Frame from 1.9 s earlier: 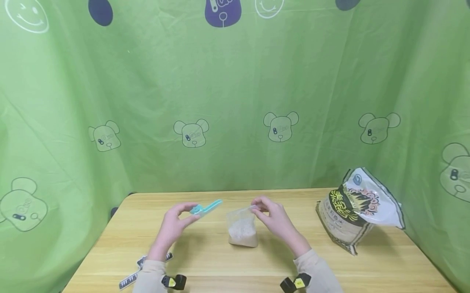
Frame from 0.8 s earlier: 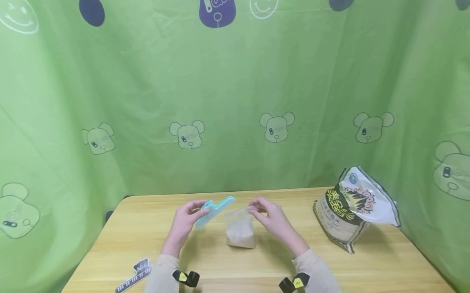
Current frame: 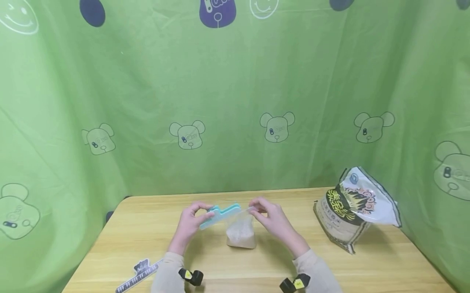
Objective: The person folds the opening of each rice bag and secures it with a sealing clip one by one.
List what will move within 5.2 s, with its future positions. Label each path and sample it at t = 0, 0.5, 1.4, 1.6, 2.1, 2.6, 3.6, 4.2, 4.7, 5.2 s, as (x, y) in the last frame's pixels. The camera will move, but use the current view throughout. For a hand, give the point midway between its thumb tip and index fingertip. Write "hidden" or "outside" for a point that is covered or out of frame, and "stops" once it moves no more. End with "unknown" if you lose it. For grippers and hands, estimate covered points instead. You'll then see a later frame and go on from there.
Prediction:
turquoise sealing clip: (220, 215) (220, 215) (223, 215) (225, 216) (227, 215) (229, 215) (232, 215) (234, 214) stops
left hand: (225, 209) (225, 210) (229, 211) (230, 212) (232, 212) (234, 211) (236, 211) (239, 211) stops
right hand: (261, 208) (261, 208) (261, 208) (261, 208) (261, 207) (261, 208) (264, 206) (265, 206) (265, 206) (270, 201)

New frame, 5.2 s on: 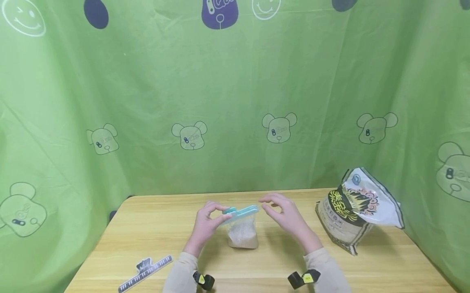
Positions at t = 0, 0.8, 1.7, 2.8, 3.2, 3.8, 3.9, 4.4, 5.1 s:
left hand: (242, 210) (242, 211) (247, 210) (247, 207) (246, 205) (239, 202) (238, 202) (233, 199) (247, 201)
right hand: (272, 202) (266, 219) (266, 220) (266, 219) (268, 218) (278, 210) (280, 208) (299, 196) (331, 187)

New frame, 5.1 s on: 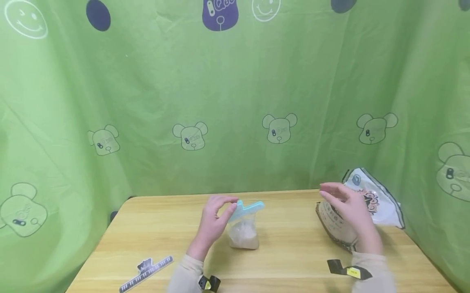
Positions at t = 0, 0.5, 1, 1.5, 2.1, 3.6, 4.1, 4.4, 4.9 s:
left hand: (247, 201) (269, 199) (293, 200) (314, 201) (324, 203) (344, 201) (351, 195) (349, 195) (348, 199)
right hand: (331, 188) (355, 186) (369, 185) (388, 188) (394, 191) (397, 200) (402, 204) (399, 205) (397, 204)

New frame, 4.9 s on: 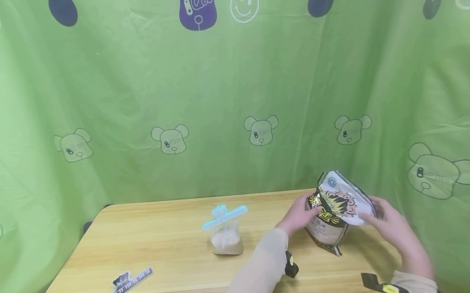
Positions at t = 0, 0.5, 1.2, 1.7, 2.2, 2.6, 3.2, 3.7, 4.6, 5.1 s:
large printed rice bag: (336, 212) (335, 214) (332, 218) (333, 218) (332, 218) (332, 218) (332, 219) (325, 222) (308, 228) (300, 231)
left hand: (329, 199) (326, 206) (325, 216) (324, 217) (321, 210) (321, 209) (321, 215) (314, 220) (297, 228) (289, 230)
right hand: (374, 203) (373, 200) (366, 195) (375, 197) (380, 204) (374, 206) (363, 202) (352, 203) (332, 207) (327, 212)

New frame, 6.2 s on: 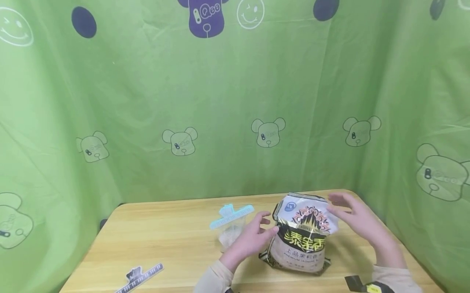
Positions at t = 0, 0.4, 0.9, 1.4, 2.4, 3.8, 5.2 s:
left hand: (285, 218) (285, 214) (287, 210) (292, 207) (291, 208) (288, 207) (292, 210)
right hand: (338, 199) (324, 193) (310, 197) (308, 197) (311, 198) (317, 198) (313, 199)

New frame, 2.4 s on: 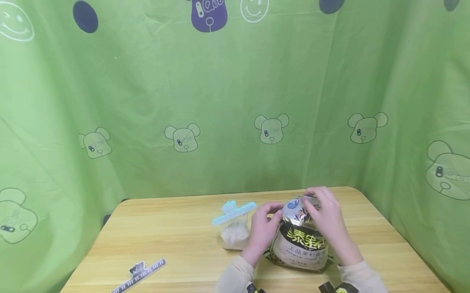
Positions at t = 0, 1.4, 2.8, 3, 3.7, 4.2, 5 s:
left hand: (294, 206) (292, 205) (295, 208) (295, 207) (295, 208) (297, 207) (311, 199)

